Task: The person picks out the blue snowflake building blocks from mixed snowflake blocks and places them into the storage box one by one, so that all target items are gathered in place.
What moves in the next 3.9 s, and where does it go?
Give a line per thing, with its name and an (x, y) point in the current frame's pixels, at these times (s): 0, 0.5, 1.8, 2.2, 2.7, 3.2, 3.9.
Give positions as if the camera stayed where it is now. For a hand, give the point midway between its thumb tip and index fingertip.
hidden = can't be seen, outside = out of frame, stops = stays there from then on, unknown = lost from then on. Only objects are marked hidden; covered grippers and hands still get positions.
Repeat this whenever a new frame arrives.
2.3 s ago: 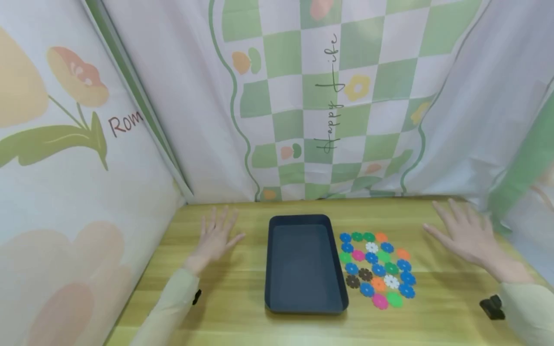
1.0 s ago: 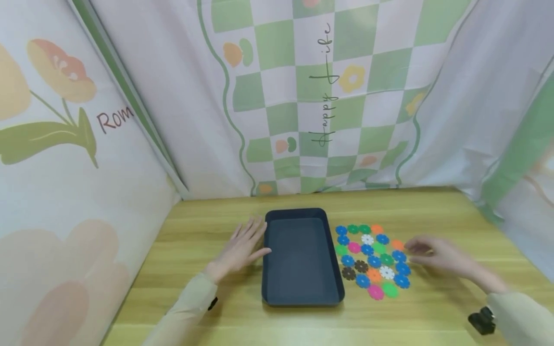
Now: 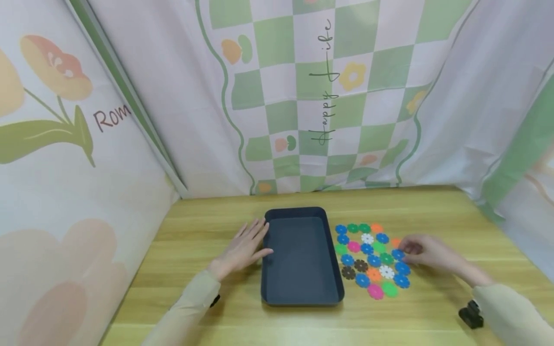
blue snowflake block: (398, 255) (397, 254) (398, 254) (390, 249) (359, 248) (324, 251) (295, 269)
right hand: (411, 257) (409, 256) (410, 250) (402, 243) (372, 244) (340, 247) (312, 264)

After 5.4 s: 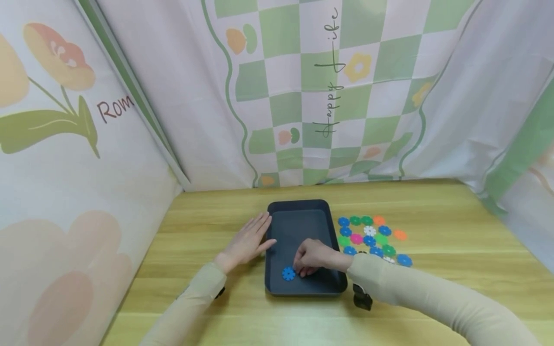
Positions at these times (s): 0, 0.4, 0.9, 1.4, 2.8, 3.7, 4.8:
blue snowflake block: (404, 260) (404, 260) (404, 260) (404, 260) (403, 258) (386, 241) (309, 247)
right hand: (305, 269) (318, 259) (361, 237) (401, 241) (418, 259) (399, 239) (324, 242)

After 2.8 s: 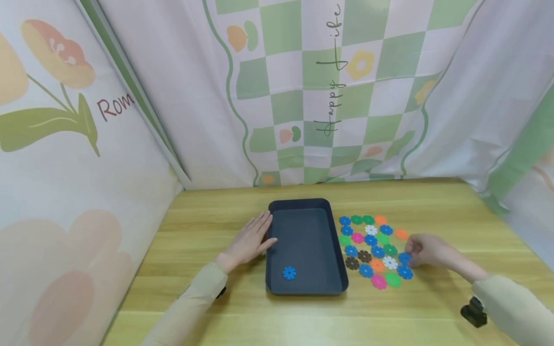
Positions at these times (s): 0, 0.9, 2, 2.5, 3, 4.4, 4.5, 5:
blue snowflake block: (404, 258) (387, 240) (310, 247) (294, 256) (289, 258) stops
right hand: (420, 259) (401, 238) (325, 241) (309, 250) (302, 252) (310, 248) (314, 244) (355, 233)

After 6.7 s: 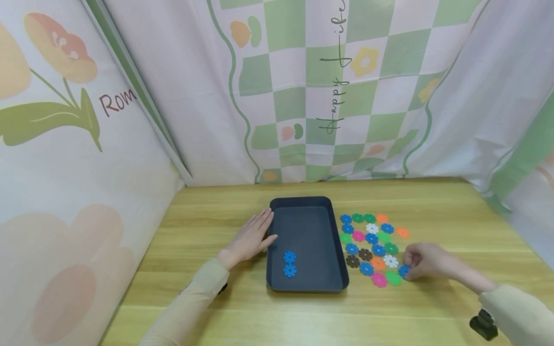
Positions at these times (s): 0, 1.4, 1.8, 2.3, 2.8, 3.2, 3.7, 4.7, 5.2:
blue snowflake block: (404, 271) (347, 231) (320, 229) (300, 238) (291, 243) (289, 244) stops
right hand: (419, 272) (360, 229) (334, 224) (315, 233) (305, 237) (304, 238) (303, 239) (324, 230) (366, 230)

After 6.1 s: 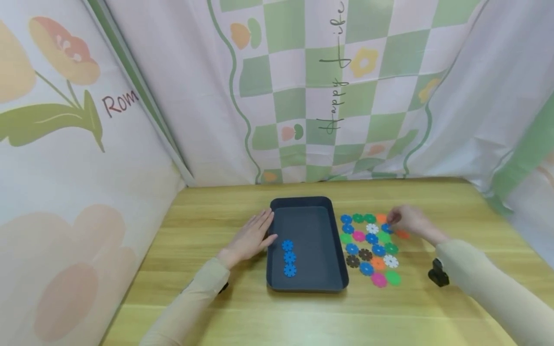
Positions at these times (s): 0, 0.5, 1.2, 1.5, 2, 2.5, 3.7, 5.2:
blue snowflake block: (387, 228) (386, 228) (388, 229) (388, 228) (367, 216) (322, 214) (284, 233) (287, 235)
right hand: (401, 227) (401, 229) (403, 230) (402, 226) (380, 215) (338, 211) (299, 227) (302, 230)

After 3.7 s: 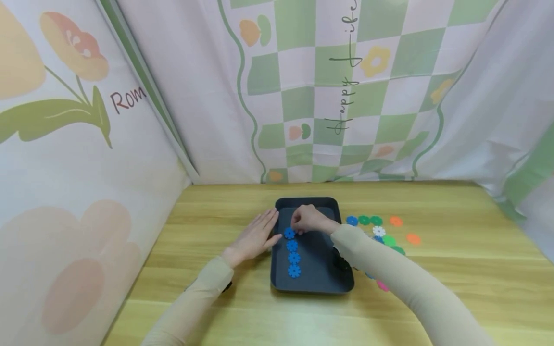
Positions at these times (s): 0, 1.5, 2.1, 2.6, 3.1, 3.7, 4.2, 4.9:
right hand: (304, 228) (308, 231) (312, 226) (342, 214) (380, 227) (393, 239) stops

